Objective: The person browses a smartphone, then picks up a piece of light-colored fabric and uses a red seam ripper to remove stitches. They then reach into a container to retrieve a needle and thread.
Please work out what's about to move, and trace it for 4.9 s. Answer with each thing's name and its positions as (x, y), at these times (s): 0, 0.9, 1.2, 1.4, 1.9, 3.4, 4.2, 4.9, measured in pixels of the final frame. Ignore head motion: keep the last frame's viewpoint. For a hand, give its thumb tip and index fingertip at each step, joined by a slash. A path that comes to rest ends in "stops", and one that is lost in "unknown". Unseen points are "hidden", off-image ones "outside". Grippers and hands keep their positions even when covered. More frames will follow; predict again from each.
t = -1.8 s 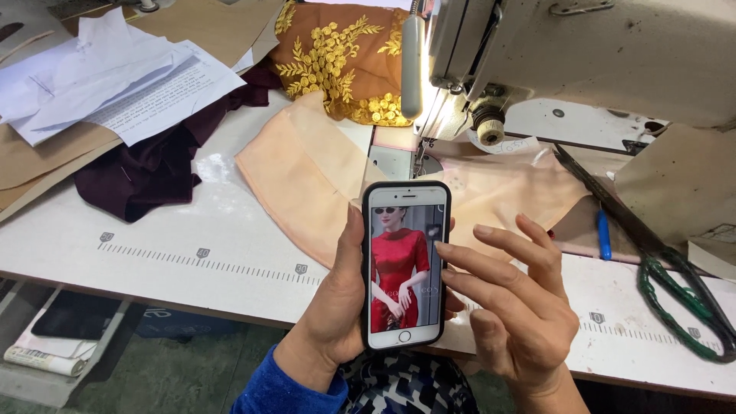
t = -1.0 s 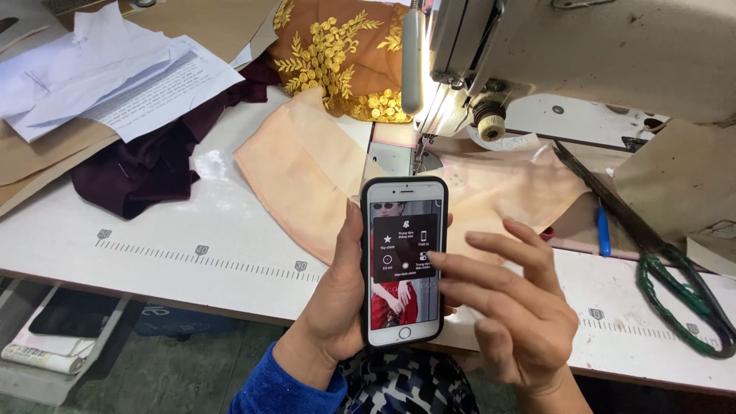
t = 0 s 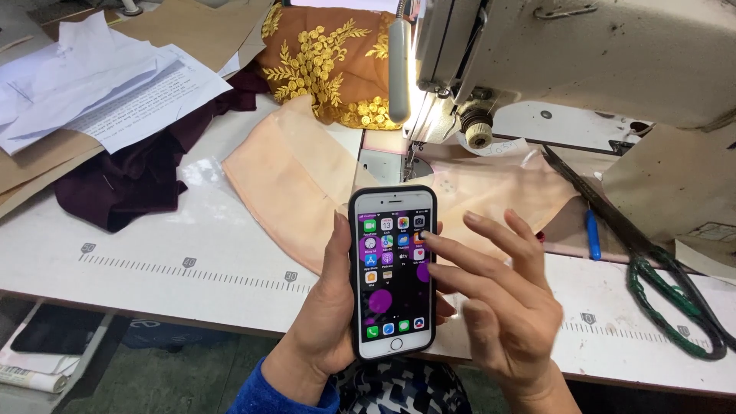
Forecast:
white smartphone in black case: (393, 271) (397, 273) (349, 303) outside (19, 357) hidden hidden (36, 331)
sheer peach fabric piece: (328, 207) (328, 207) (328, 207) (328, 207) (328, 207) (328, 207) (380, 231) (349, 243)
left hand: (337, 216)/(436, 227) (342, 218)/(428, 225) (289, 237)/(404, 255) (28, 350)/(176, 333) outside/(49, 344) unknown
right hand: (477, 304)/(430, 271) (451, 328)/(399, 269) (523, 311)/(473, 254) (507, 303)/(460, 249) (496, 257)/(477, 246) (551, 238)/(537, 224) (565, 276)/(519, 265) (481, 276)/(478, 251)

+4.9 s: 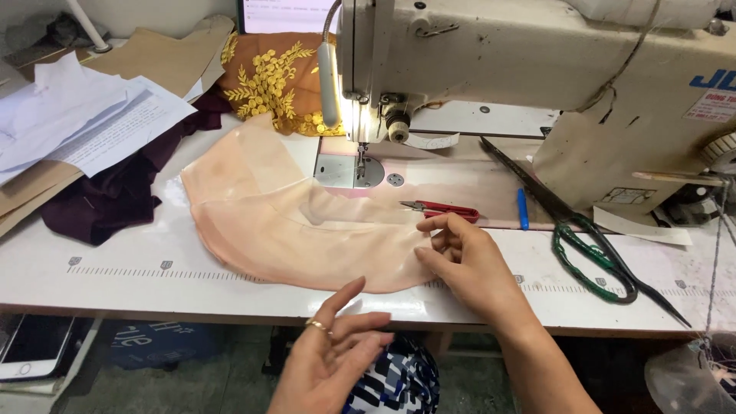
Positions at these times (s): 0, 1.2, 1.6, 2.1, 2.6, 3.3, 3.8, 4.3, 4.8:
sheer peach fabric piece: (305, 236) outside outside outside outside hidden hidden hidden outside
gray plastic drawer: (44, 359) (44, 359) (44, 359) (44, 359) (44, 359) (23, 357) hidden hidden hidden
left hand: (371, 341)/(361, 284) outside/(326, 394) outside/(290, 392) outside/(308, 381) outside outside outside outside/(321, 385) (300, 278)/(330, 246)
right hand: (420, 253)/(418, 233) outside/(413, 407) (621, 279)/(625, 241) (556, 283)/(556, 263) outside/(408, 410) outside/(559, 406) outside/(435, 389) outside (505, 284)/(495, 267)

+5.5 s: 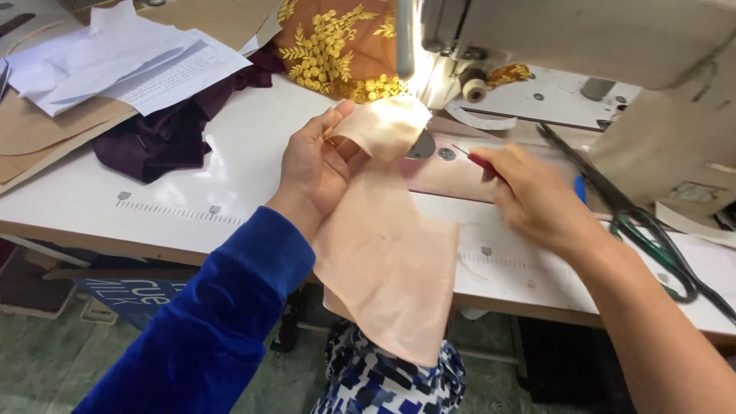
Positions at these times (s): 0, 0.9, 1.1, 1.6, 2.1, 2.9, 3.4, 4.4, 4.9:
sheer peach fabric piece: (385, 224) (374, 224) (375, 225) (377, 223) (380, 222) (395, 215) (391, 226) (386, 242) (396, 235)
red thread snips: (481, 162) (425, 248) (420, 245) (436, 228) (497, 195) (522, 193) (573, 183) (528, 195) (499, 187)
left hand: (335, 112)/(349, 104) (334, 108)/(348, 99) (333, 108)/(349, 98) (333, 107)/(347, 98) (331, 107)/(348, 98) (356, 95)/(386, 95) unknown
right hand: (501, 188)/(471, 163) (410, 256)/(429, 256) (402, 252)/(422, 254) (428, 233)/(433, 237) (473, 200)/(463, 209) (491, 204)/(495, 217) (537, 192)/(539, 201) (502, 206)/(508, 219) (479, 195)/(496, 212)

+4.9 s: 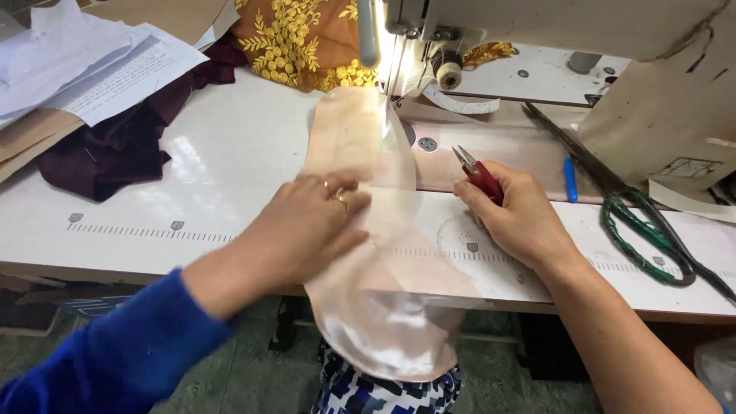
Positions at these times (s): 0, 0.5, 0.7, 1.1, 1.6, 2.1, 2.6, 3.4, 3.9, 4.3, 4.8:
sheer peach fabric piece: (374, 236) (371, 221) (370, 216) (369, 212) (369, 219) (371, 223) (361, 214) (356, 213) (358, 208) stops
red thread snips: (480, 176) (477, 172) (505, 172) (466, 204) (479, 184) (474, 186) (435, 227) (427, 225) (493, 181) (481, 181) (481, 181)
left hand: (370, 234)/(370, 204) (359, 199)/(388, 202) (356, 193)/(404, 152) (363, 198)/(384, 199) (381, 210)/(377, 207) (386, 227)/(377, 218) (388, 192)/(375, 203) (385, 186)/(376, 200) (385, 185)/(371, 199) (385, 186)/(378, 195) (385, 183)/(380, 194)
right hand: (459, 186)/(477, 203) (461, 173)/(459, 178) (474, 174)/(467, 162) (440, 219)/(431, 201) (451, 187)/(460, 192) (445, 188)/(453, 191) (415, 218)/(421, 225) (404, 213)/(419, 221) (465, 188)/(469, 165) (421, 182)/(424, 185) (464, 180)/(470, 182)

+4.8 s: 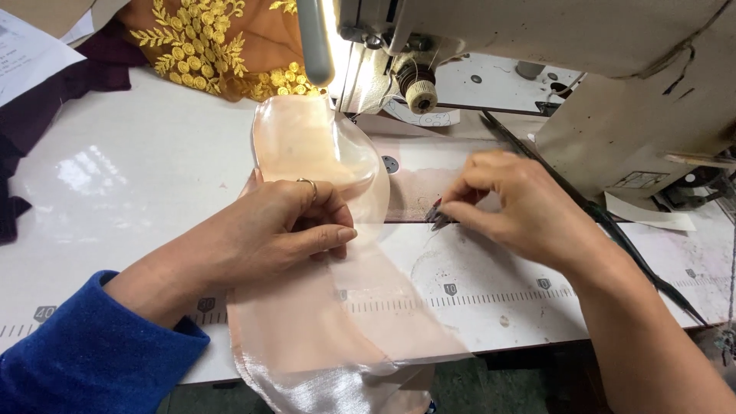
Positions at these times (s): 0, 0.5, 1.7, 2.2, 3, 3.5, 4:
sheer peach fabric piece: (322, 262) (323, 261) (321, 277) (324, 272) (315, 276) (288, 253) (303, 254)
small piece of pale thread: hidden hidden hidden (430, 255) (550, 280) (716, 340) hidden
left hand: (352, 232)/(346, 243) (350, 231)/(347, 242) (342, 238)/(349, 233) (343, 240)/(341, 256) (335, 239)/(332, 256) (295, 236)/(292, 245) (305, 234)/(306, 244)
right hand: (441, 215)/(448, 217) (444, 198)/(457, 202) (515, 273)/(523, 281) (452, 239)/(456, 245) (570, 276)/(570, 277) outside (616, 249)/(616, 256)

